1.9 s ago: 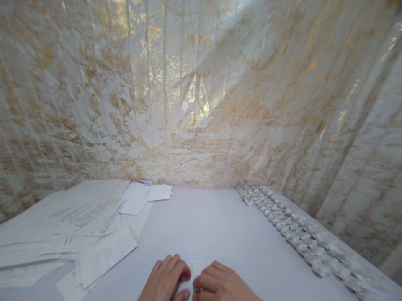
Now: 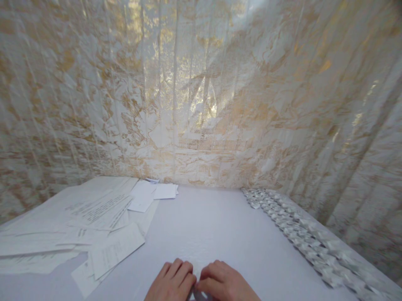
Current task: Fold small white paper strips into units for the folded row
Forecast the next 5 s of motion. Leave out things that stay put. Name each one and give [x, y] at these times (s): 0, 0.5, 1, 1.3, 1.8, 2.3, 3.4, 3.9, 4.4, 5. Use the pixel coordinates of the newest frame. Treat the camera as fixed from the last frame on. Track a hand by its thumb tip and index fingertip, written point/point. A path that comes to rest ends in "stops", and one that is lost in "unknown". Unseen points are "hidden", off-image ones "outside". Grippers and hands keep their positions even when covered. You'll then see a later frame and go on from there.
small folded white paper piece: [197, 294] [196, 294] [200, 297] [203, 295] [196, 294] [196, 290] [199, 289] [196, 286] [197, 282] [200, 289]
left hand: [194, 298]/[193, 287] [186, 282]/[193, 288] outside/[195, 289] [191, 295]/[195, 291] [189, 291]/[190, 291] [182, 296]/[192, 281] outside/[194, 278] [193, 291]/[191, 290] [186, 286]/[188, 287] [187, 293]/[190, 295]
right hand: [197, 290]/[196, 288] [210, 291]/[199, 286] outside/[199, 291] outside/[199, 291] [205, 290]/[202, 289] [200, 294]/[200, 279] [206, 283]/[205, 288] [210, 286]/[206, 291] [214, 278]/[207, 284] [209, 286]/[205, 290]

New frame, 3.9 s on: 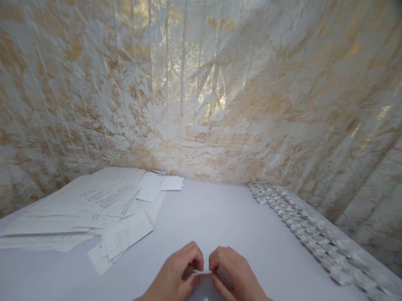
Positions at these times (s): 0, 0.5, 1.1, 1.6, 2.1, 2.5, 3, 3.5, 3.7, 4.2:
left hand: [199, 277]/[197, 276] [193, 273]/[194, 273] [193, 279]/[196, 280] [198, 268]/[194, 272] [195, 262]/[195, 267] [192, 263]/[195, 266] [191, 265]/[196, 265] [193, 264]/[199, 263] [193, 265]/[201, 265] [195, 270]/[198, 267]
right hand: [215, 274]/[212, 278] [220, 267]/[212, 272] [214, 274]/[210, 277] [216, 271]/[217, 272] [215, 263]/[214, 267] [216, 264]/[214, 267] [208, 266]/[205, 269] [206, 273]/[201, 278] [219, 273]/[210, 281] [216, 265]/[209, 270]

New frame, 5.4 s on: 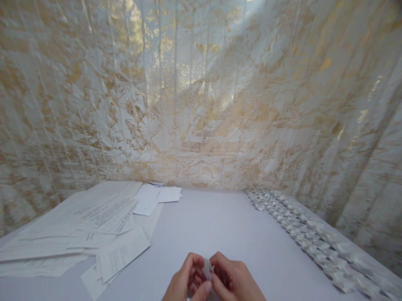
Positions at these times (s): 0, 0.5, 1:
small folded white paper piece: [207, 269] [209, 279] [213, 284]
left hand: [211, 283]/[206, 274] [210, 281]/[205, 260] [207, 277]/[207, 279]
right hand: [213, 281]/[210, 279] [215, 281]/[198, 274] [212, 280]/[196, 268]

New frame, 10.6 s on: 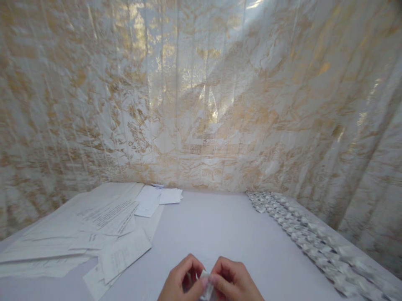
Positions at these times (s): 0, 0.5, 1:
small folded white paper piece: [207, 285] [211, 274] [208, 283]
left hand: [209, 274]/[201, 284] [206, 270]/[204, 276] [205, 273]/[204, 271]
right hand: [205, 273]/[214, 284] [210, 274]/[211, 277] [213, 278]/[206, 283]

